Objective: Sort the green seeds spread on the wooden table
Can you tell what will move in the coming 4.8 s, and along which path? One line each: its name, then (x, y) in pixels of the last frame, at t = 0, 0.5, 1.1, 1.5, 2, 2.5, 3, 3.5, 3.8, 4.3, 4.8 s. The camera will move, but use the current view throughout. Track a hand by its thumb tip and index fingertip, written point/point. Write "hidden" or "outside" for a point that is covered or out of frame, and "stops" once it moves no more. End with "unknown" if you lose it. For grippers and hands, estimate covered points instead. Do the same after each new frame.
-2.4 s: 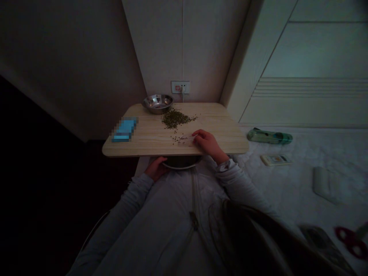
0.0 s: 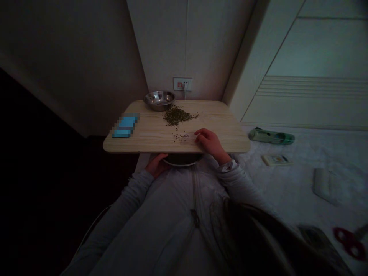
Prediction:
clear plastic scraper card: (189, 138) (188, 138) (188, 138) (188, 138) (189, 138) (189, 139) (193, 135) (190, 133) (181, 133) (180, 137) (181, 140)
right hand: (199, 137)/(195, 135) (199, 137)/(195, 135) (199, 136)/(194, 135) (199, 136)/(194, 135) (199, 136)/(194, 134) (199, 136)/(195, 134) (203, 133)/(199, 130) (200, 131)/(196, 129) (191, 131)/(187, 129) (190, 134)/(186, 133) (191, 136)/(185, 135)

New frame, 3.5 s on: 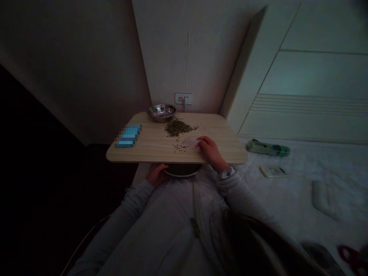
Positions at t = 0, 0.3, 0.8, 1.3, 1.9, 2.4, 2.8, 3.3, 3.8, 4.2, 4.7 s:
clear plastic scraper card: (190, 143) (181, 144) (181, 147) (182, 150) stops
right hand: (200, 143)/(196, 141) (191, 142)/(187, 140) (190, 145)/(186, 143) (191, 147)/(186, 146) (190, 148)/(185, 147) (191, 148)/(186, 147) stops

